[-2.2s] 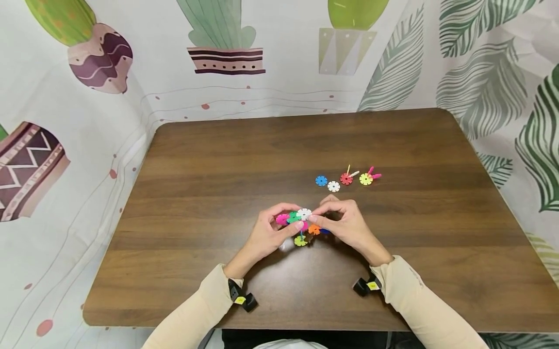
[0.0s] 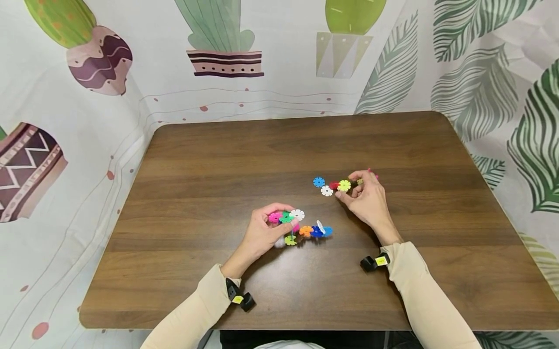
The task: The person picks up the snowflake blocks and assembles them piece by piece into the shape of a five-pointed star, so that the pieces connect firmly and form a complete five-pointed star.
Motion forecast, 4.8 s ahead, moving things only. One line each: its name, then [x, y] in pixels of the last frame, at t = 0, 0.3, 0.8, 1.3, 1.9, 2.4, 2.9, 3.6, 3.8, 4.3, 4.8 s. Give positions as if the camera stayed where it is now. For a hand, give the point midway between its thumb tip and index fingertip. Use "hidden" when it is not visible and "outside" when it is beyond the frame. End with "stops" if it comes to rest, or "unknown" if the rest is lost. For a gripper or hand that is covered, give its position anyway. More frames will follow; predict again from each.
red, yellow and white snowflake cluster: [341, 186] [342, 190] [337, 184] [316, 201] [310, 205] stops
right hand: [344, 186] [336, 188] [340, 184] [323, 198] [320, 203] [318, 205] [315, 207] [315, 208] [315, 209] [313, 209] [314, 203]

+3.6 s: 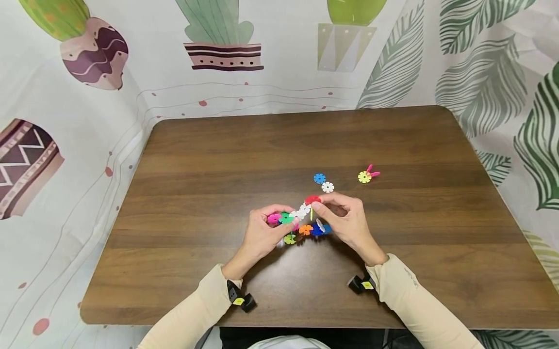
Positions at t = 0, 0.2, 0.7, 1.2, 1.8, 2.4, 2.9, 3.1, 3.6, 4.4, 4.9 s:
multicolored snowflake block assembly: [298, 226] [298, 226] [296, 226] [297, 225] [295, 223] [297, 224] [305, 223] [307, 226] [311, 231] [307, 224] [305, 221]
red, yellow and white snowflake cluster: [310, 206] [310, 206] [309, 206] [308, 204] [306, 202] [308, 205] [307, 203] [307, 209] [302, 216] [292, 209] [282, 207]
left hand: [298, 219] [298, 220] [299, 219] [298, 218] [296, 215] [298, 218] [301, 215] [304, 212] [307, 220] [298, 215] [288, 211]
right hand: [316, 206] [316, 207] [314, 207] [315, 200] [308, 208] [309, 210] [312, 208] [316, 216] [316, 221] [332, 190] [334, 184]

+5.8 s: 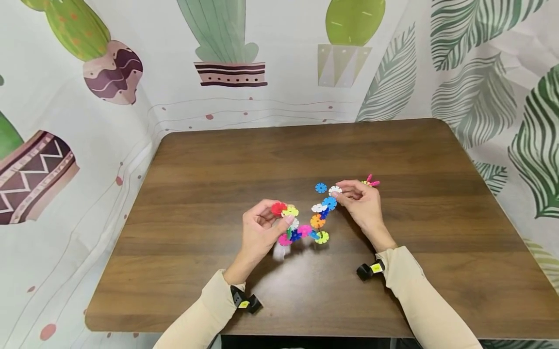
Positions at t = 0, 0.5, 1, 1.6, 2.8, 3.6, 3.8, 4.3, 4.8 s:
multicolored snowflake block assembly: [306, 224] [306, 227] [308, 228] [309, 233] [312, 233] [310, 226] [313, 221] [328, 205] [325, 210]
red, yellow and white snowflake cluster: [284, 210] [286, 213] [291, 216] [294, 218] [295, 219] [291, 213] [290, 212] [312, 188] [307, 197]
white snowflake block: [335, 191] [341, 184] [332, 199] [314, 217] [312, 219] [309, 214] [309, 213] [328, 192] [324, 199]
left hand: [291, 215] [293, 217] [297, 220] [299, 224] [301, 227] [297, 216] [298, 213] [302, 186] [322, 187]
right hand: [337, 190] [346, 183] [336, 197] [319, 216] [316, 218] [339, 207] [345, 201] [363, 193] [357, 196]

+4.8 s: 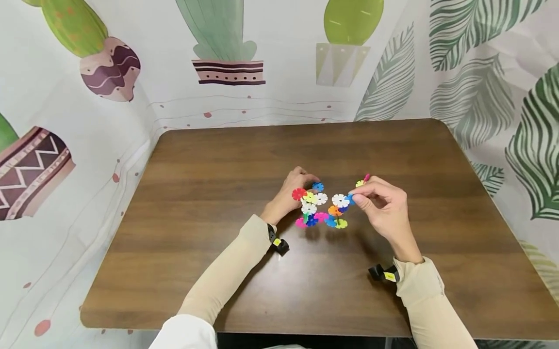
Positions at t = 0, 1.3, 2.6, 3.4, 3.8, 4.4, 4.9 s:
multicolored snowflake block assembly: [321, 209] [330, 205] [328, 205] [331, 206] [337, 193] [338, 190] [337, 188]
red, yellow and white snowflake cluster: [304, 197] [311, 187] [311, 187] [314, 189] [324, 172] [317, 169] [316, 168]
white snowflake block: [321, 199] hidden hidden hidden hidden [335, 174] [334, 172]
blue snowflake block: [318, 187] [332, 194] [331, 192] [333, 194] [344, 183] [350, 179] [350, 179]
left hand: [319, 186] [333, 196] [335, 195] [336, 195] [335, 177] [324, 175] [328, 175]
right hand: [353, 196] [360, 191] [356, 192] [355, 195] [369, 185] [377, 181] [378, 180]

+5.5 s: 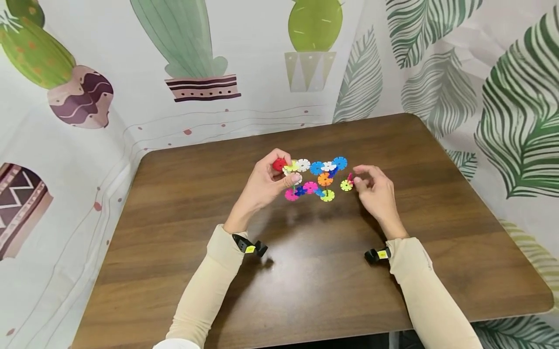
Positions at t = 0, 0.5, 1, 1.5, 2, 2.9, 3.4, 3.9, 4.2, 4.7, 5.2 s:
multicolored snowflake block assembly: [311, 180] [309, 180] [310, 181] [308, 181] [305, 177] [303, 178] [305, 174] [301, 174] [299, 175] [302, 175] [300, 182]
red, yellow and white snowflake cluster: [286, 167] [284, 167] [285, 169] [284, 169] [278, 165] [276, 165] [276, 163] [273, 162] [272, 162] [274, 164] [275, 167]
white snowflake block: [303, 165] [301, 165] [303, 168] [302, 167] [297, 162] [296, 163] [295, 161] [291, 161] [290, 160] [291, 162] [292, 166]
blue snowflake block: [316, 168] [314, 166] [316, 168] [315, 167] [310, 162] [310, 164] [309, 161] [307, 161] [305, 163] [306, 164] [305, 170]
yellow and pink snowflake cluster: [348, 182] [349, 186] [352, 180] [353, 122] [321, 134] [302, 147] [298, 145] [294, 147] stops
left hand: [297, 173] [294, 173] [297, 175] [295, 174] [291, 170] [289, 170] [289, 167] [289, 162] [287, 160] [290, 162] [293, 167]
right hand: [357, 174] [345, 187] [360, 174] [359, 113] [340, 127] [321, 144] [317, 142] [313, 143] [311, 146] stops

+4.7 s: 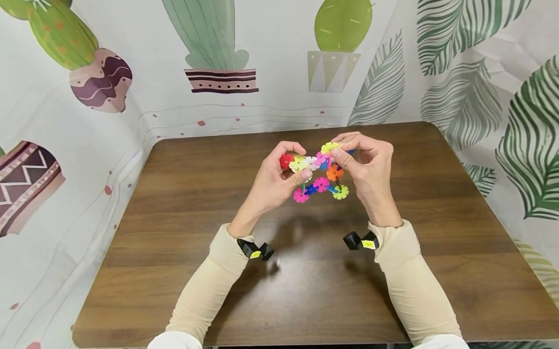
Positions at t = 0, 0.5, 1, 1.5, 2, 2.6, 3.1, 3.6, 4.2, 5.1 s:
multicolored snowflake block assembly: [320, 177] [317, 184] [315, 185] [312, 187] [312, 186] [312, 186] [312, 187] [311, 185] [311, 185] [310, 171]
red, yellow and white snowflake cluster: [293, 164] [293, 168] [291, 167] [290, 169] [288, 168] [290, 167] [289, 164] [288, 163] [287, 163] [278, 156]
white snowflake block: [310, 164] [310, 168] [307, 167] [307, 169] [305, 168] [308, 168] [308, 167] [307, 167] [306, 166] [296, 155]
blue snowflake block: [325, 167] [323, 173] [320, 174] [320, 178] [318, 176] [320, 176] [319, 177] [317, 174] [317, 173] [317, 157]
yellow and pink snowflake cluster: [327, 153] [325, 156] [321, 156] [321, 158] [322, 158] [324, 154] [324, 155] [323, 154] [323, 156] [310, 139]
left hand: [308, 163] [311, 168] [308, 166] [305, 167] [305, 165] [309, 163] [307, 161] [305, 160] [306, 160] [295, 149]
right hand: [333, 150] [332, 150] [327, 151] [328, 154] [329, 155] [330, 150] [330, 149] [329, 150] [329, 149] [322, 159]

